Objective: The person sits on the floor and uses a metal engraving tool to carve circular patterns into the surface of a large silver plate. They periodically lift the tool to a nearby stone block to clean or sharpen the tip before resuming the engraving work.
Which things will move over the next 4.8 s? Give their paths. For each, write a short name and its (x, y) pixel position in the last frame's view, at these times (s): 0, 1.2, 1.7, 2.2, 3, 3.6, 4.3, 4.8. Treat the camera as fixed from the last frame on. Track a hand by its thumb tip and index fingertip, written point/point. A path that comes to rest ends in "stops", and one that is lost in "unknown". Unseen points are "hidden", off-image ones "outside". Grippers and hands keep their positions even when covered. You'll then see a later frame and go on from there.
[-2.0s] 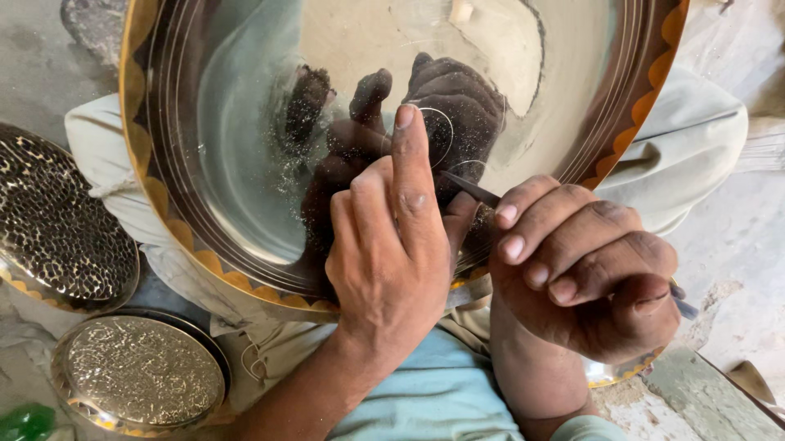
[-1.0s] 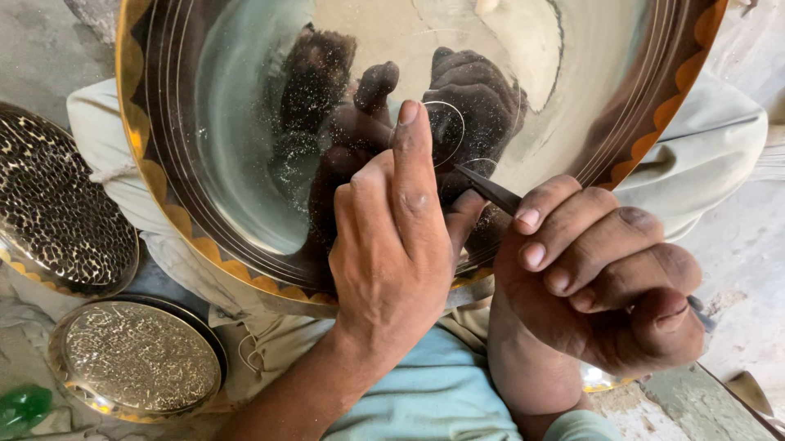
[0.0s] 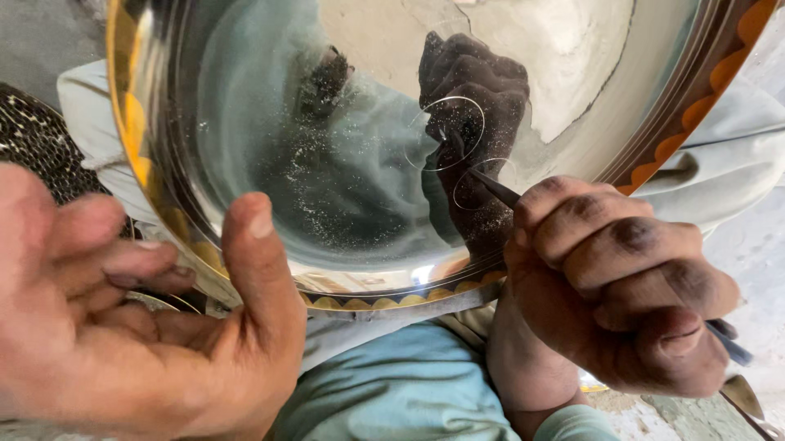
large silver plate with gold scalloped rim: (435, 86) (420, 94) (410, 86) (435, 86) (431, 98) (422, 67) (389, 96) (380, 97)
dark metal two-pronged engraving divider: (513, 200) (513, 197) (532, 206) (563, 251) (549, 256) (589, 281) (578, 234) (571, 231)
left hand: (250, 236)/(33, 202) (239, 215)/(105, 186) (218, 219)/(85, 193) (160, 195)/outside (199, 185)/(184, 131) (259, 252)/(186, 212) (481, 182)/(460, 91) (484, 183)/(459, 98)
right hand: (699, 339)/(622, 304) (713, 319)/(625, 293) (697, 302)/(610, 277) (567, 276)/(608, 256) (549, 289)/(515, 246) (541, 303)/(589, 229) (554, 257)/(592, 182) (546, 262)/(580, 182)

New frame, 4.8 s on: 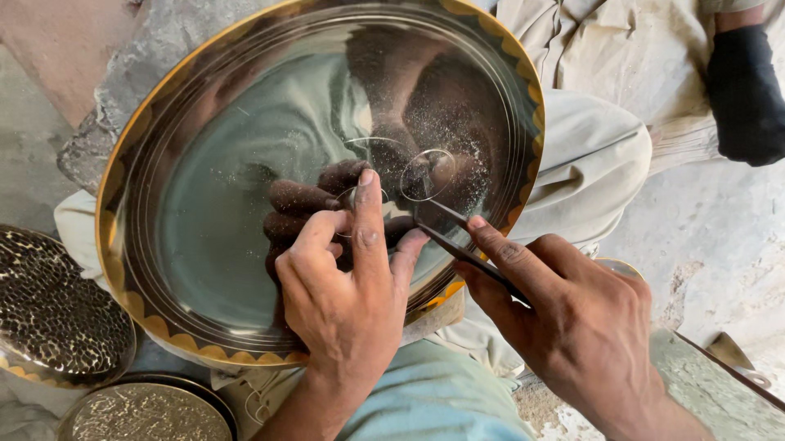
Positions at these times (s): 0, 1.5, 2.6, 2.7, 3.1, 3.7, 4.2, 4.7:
large silver plate with gold scalloped rim: (321, 178) (319, 172) (328, 203) (328, 212) (341, 183) (330, 178) (327, 178) (331, 192)
dark metal two-pronged engraving divider: (481, 257) (461, 295) (460, 268) (444, 276) (457, 291) (438, 279) (436, 275) (450, 268)
left hand: (415, 230)/(369, 182) (396, 264)/(370, 195) (177, 270)/(162, 222) (182, 268)/(175, 218) (377, 269)/(325, 195) (393, 248)/(357, 203) (397, 243)/(358, 195) (176, 220)/(170, 209)
right hand: (471, 284)/(476, 220) (444, 307)/(465, 256) (464, 294)/(425, 267) (447, 298)/(415, 266) (465, 320)/(456, 270) (449, 314)/(448, 275) (449, 316)/(447, 275) (484, 288)/(438, 265)

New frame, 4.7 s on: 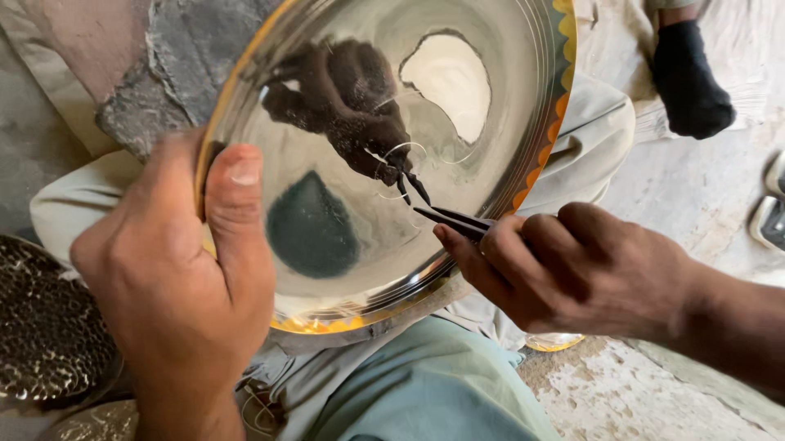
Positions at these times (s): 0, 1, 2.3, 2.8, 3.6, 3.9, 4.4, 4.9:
large silver plate with gold scalloped rim: (390, 145) (387, 142) (330, 147) (316, 149) (315, 145) stops
dark metal two-pronged engraving divider: (478, 229) (487, 219) (499, 217) (495, 210) (488, 215) (480, 214) (473, 250) (472, 249)
left hand: (241, 172)/(220, 169) (266, 160)/(253, 86) (418, 204)/(393, 151) (420, 203)/(389, 153) (420, 198)/(391, 148) (419, 201)/(393, 147) (405, 228)/(395, 155) (409, 220)/(392, 154)
right hand: (511, 245)/(468, 226) (469, 220)/(466, 219) (494, 236)/(497, 182) (494, 234)/(491, 179) (488, 238)/(486, 187) (485, 246)/(475, 189) (465, 271)/(476, 218) (463, 266)/(475, 215)

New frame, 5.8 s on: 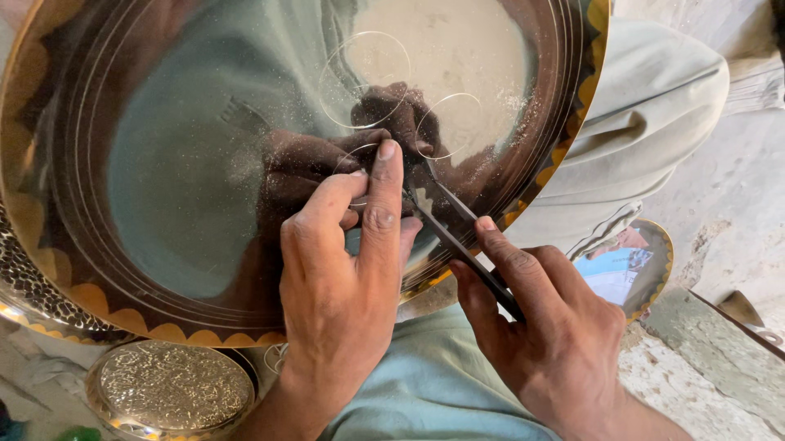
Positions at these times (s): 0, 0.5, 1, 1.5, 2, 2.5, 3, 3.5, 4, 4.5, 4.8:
large silver plate with gold scalloped rim: (300, 123) (336, 127) (318, 156) (310, 169) (300, 170) (357, 156) (341, 130) (309, 127) (302, 125) stops
dark metal two-pronged engraving divider: (476, 257) (423, 230) (480, 231) (469, 236) (455, 227) (536, 259) (563, 254) (514, 223) (511, 220) (493, 215) (491, 211)
left hand: (411, 218)/(395, 145) (131, 257)/(95, 199) (113, 245)/(88, 167) (90, 225)/(62, 142) (95, 224)/(82, 143) (131, 171)/(127, 126) (337, 281)/(288, 276) (431, 197)/(369, 142) (432, 196)/(374, 141) (432, 199)/(374, 146) (429, 207)/(374, 145)
right hand: (465, 273)/(488, 220) (435, 300)/(442, 236) (520, 227)/(513, 236) (491, 265)/(435, 237) (442, 255)/(468, 247) (505, 300)/(523, 220) (523, 267)/(558, 214) (505, 243)/(522, 191) (502, 243)/(515, 186) (494, 243)/(507, 187) (491, 251)/(502, 189)

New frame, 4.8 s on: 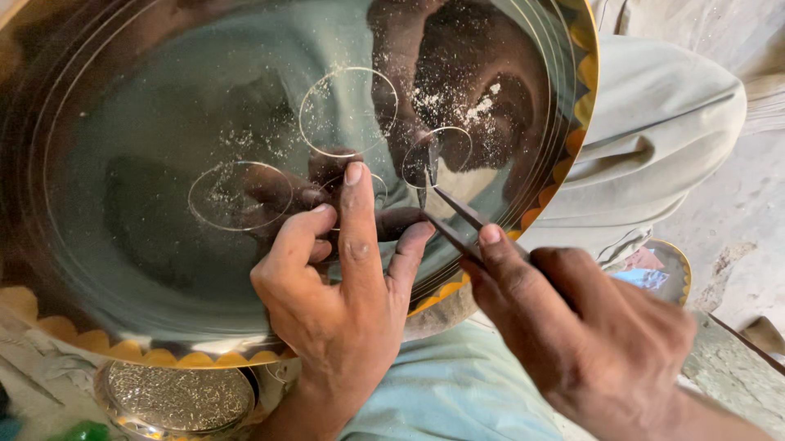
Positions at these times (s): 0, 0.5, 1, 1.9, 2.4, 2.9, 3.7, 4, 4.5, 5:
large silver plate with gold scalloped rim: (282, 147) (285, 144) (287, 148) (303, 165) (315, 168) (334, 172) (317, 188) (322, 181) (340, 157) (336, 146)
dark metal two-pronged engraving divider: (478, 241) (469, 290) (472, 294) (435, 272) (481, 273) (461, 265) (454, 283) (504, 294) (475, 292) (430, 280)
left hand: (418, 232)/(355, 173) (401, 249)/(361, 175) (402, 251)/(357, 185) (135, 276)/(1, 249) (97, 268)/(73, 197) (125, 249)/(91, 199) (96, 262)/(38, 193) (42, 199)/(50, 102) (290, 321)/(220, 322) (395, 257)/(306, 205)
right hand: (479, 280)/(488, 220) (449, 300)/(477, 257) (453, 300)/(478, 257) (433, 299)/(470, 249) (468, 283)/(494, 268) (483, 281)/(418, 268) (433, 255)/(455, 286) (482, 325)/(486, 234) (467, 315)/(482, 272) (441, 319)/(444, 276)

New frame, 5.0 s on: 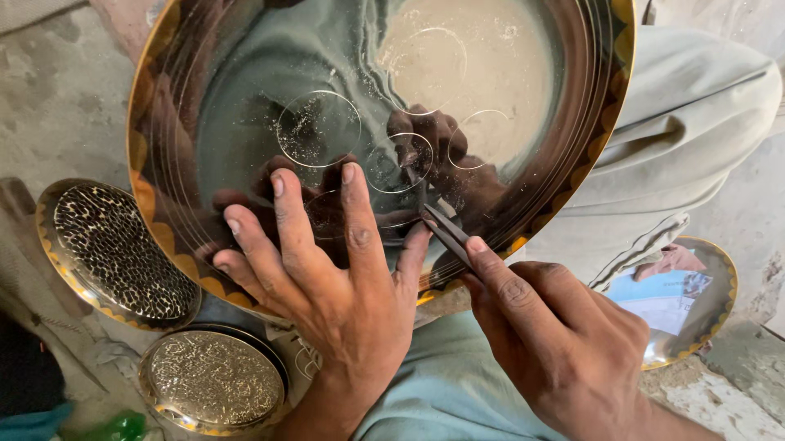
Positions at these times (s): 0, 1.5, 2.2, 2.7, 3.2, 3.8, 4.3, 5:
large silver plate with gold scalloped rim: (383, 110) (339, 129) (271, 146) (270, 135) (394, 125) (402, 106) (409, 110) (395, 114)
dark metal two-pronged engraving divider: (464, 247) (492, 258) (492, 231) (486, 254) (556, 290) (478, 277) (479, 293) (454, 263)
left hand: (429, 231)/(351, 175) (242, 217)/(171, 179) (248, 219)/(201, 169) (242, 223)/(195, 176) (249, 202)/(257, 190) (452, 289)/(382, 238) (448, 298)/(383, 249) (230, 225)/(233, 211)
right hand: (474, 288)/(479, 239) (497, 263)/(495, 257) (538, 255)/(459, 216) (479, 246)/(483, 270) (525, 321)/(545, 246) (495, 324)/(483, 276) (494, 336)/(481, 290) (494, 326)/(470, 261)

